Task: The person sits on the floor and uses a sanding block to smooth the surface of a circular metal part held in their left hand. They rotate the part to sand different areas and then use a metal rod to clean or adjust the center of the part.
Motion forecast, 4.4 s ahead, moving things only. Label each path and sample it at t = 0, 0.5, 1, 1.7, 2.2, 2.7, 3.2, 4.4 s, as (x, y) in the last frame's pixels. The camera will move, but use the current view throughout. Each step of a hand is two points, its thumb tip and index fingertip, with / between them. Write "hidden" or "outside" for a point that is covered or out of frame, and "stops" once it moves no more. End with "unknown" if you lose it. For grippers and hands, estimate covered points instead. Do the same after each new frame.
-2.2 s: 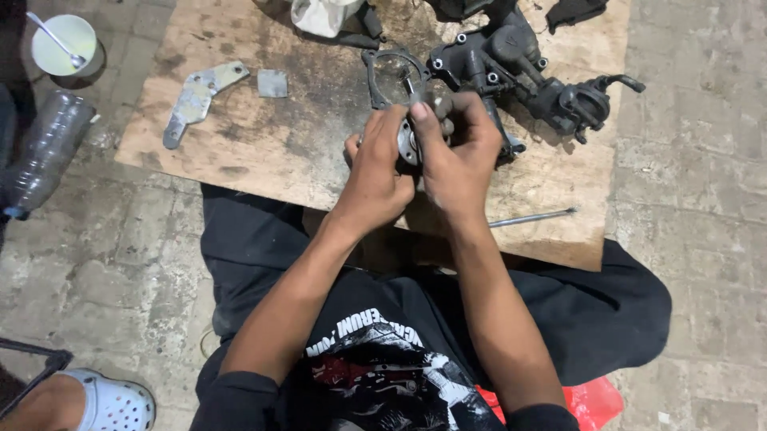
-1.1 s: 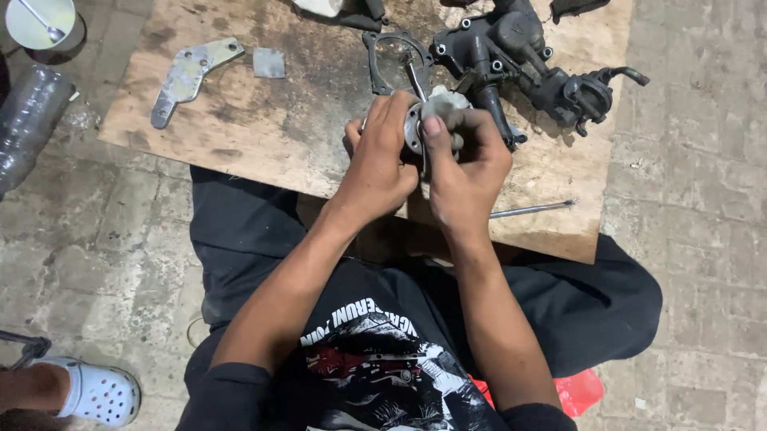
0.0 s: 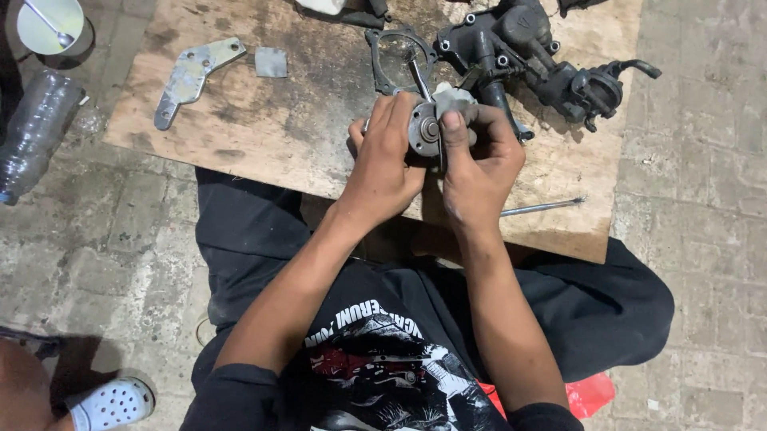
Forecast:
left hand: (418, 146)/(430, 111) (420, 146)/(431, 114) (417, 146)/(430, 113) (417, 149)/(428, 112) (416, 154)/(429, 110) (413, 164)/(426, 114) stops
right hand: (447, 111)/(452, 124) (461, 121)/(465, 122) (456, 123)/(453, 124) (449, 131)/(453, 127) (440, 126)/(448, 121) (443, 124)/(447, 121) stops

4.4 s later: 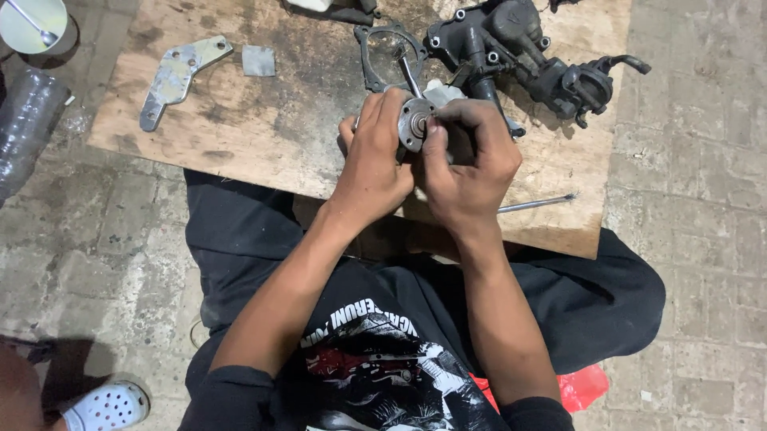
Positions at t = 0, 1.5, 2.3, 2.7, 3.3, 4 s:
left hand: (400, 158)/(417, 109) (401, 158)/(418, 111) (402, 159)/(419, 112) (411, 146)/(420, 112) stops

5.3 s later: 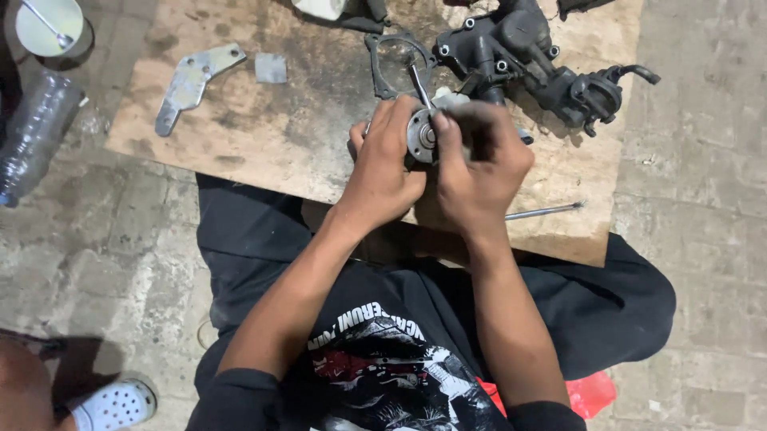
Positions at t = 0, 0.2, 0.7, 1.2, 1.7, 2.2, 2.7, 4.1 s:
folded gray sandpaper piece: (442, 117) (443, 163) (467, 142) (452, 145) (452, 145) (450, 129) (446, 128) (445, 138)
left hand: (414, 158)/(424, 121) (418, 156)/(428, 121) (440, 163)/(435, 130) (436, 166)/(435, 131) (430, 165)/(434, 132) (427, 158)/(433, 131) (415, 168)/(436, 125) (428, 163)/(434, 134)
right hand: (443, 117)/(449, 115) (448, 160)/(454, 158) (474, 148)/(479, 135) (446, 150)/(459, 134) (450, 143)/(450, 142) (444, 126)/(439, 123) (442, 126)/(437, 123) (448, 146)/(436, 140)

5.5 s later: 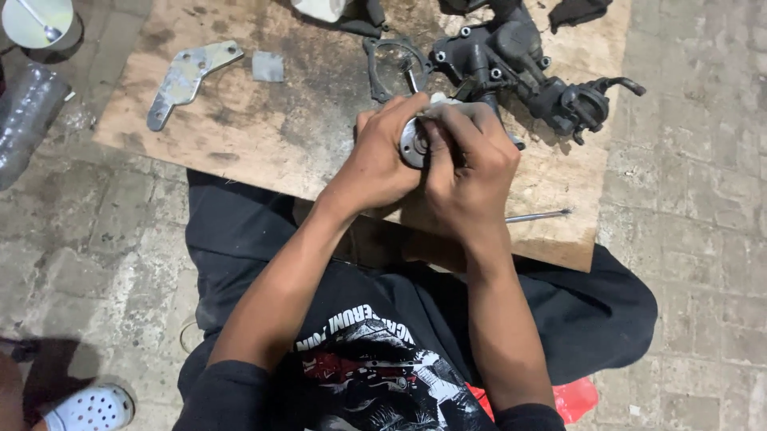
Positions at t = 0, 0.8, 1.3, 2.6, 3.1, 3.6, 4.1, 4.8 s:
folded gray sandpaper piece: (427, 114) (429, 114) (462, 148) (444, 151) (439, 157) (441, 151) (438, 150) (445, 144)
left hand: (427, 160)/(429, 135) (439, 164)/(430, 138) (432, 165)/(428, 130) (444, 168)/(430, 130) (445, 166)/(433, 131) (454, 171)/(431, 131) (453, 165)/(430, 131) (433, 167)/(430, 131)
right hand: (431, 124)/(423, 119) (429, 126)/(421, 118) (469, 149)/(460, 149) (430, 162)/(439, 156) (450, 159)/(435, 166) (422, 178)/(424, 180) (426, 178)/(428, 183) (443, 157)/(487, 115)

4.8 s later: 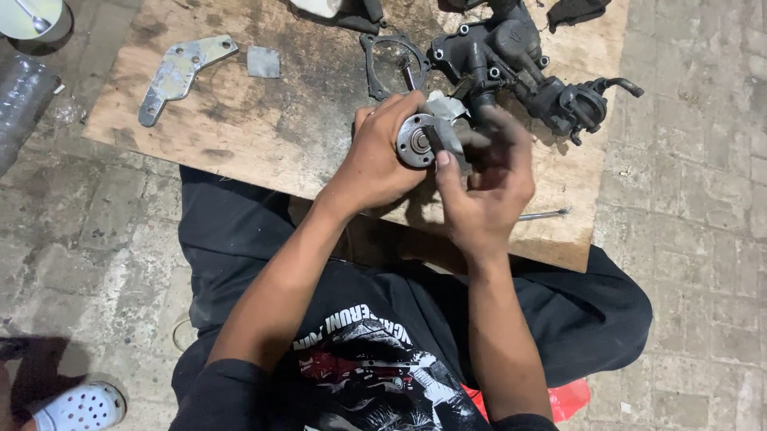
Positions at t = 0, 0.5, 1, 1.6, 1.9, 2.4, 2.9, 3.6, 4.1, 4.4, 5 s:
folded gray sandpaper piece: (443, 141) (433, 125) (430, 117) (432, 119) (433, 113) (434, 120) (421, 110) (436, 127) (437, 125) (436, 128) (431, 112)
left hand: (430, 165)/(428, 128) (438, 148)/(428, 129) (439, 153)/(430, 129) (428, 151)/(431, 129) (431, 150)/(431, 130) (421, 154)/(431, 129) (425, 149)/(428, 132) (423, 153)/(430, 128) (424, 156)/(431, 132) (418, 158)/(430, 130) (415, 153)/(428, 134)
right hand: (441, 154)/(486, 112) (436, 132)/(439, 125) (439, 122)/(438, 119) (442, 128)/(440, 124) (442, 119)/(440, 114) (444, 125)/(442, 121) (434, 114)/(427, 108) (440, 134)/(437, 126) (442, 130)/(440, 123) (442, 136)/(438, 129) (439, 116)/(436, 112)

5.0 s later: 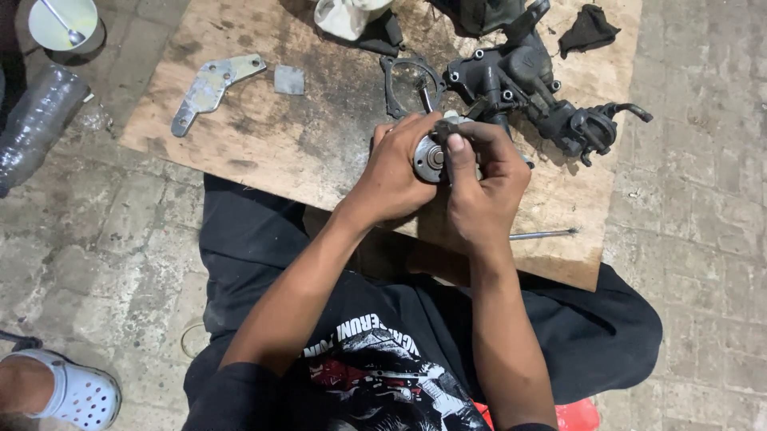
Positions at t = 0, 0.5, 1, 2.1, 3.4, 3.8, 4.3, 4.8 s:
left hand: (429, 170)/(443, 152) (434, 177)/(446, 154) (434, 177)/(446, 156) (435, 178)/(439, 156) (448, 162)/(442, 158) (441, 168)/(437, 159) (443, 171)/(440, 156) (446, 165)/(444, 153)
right hand: (454, 136)/(451, 132) (456, 149)/(452, 143) (458, 148)/(452, 144) (454, 151)/(445, 147) (451, 151)/(438, 146) (449, 149)/(438, 146) (452, 152)/(442, 148) (454, 141)/(448, 133)

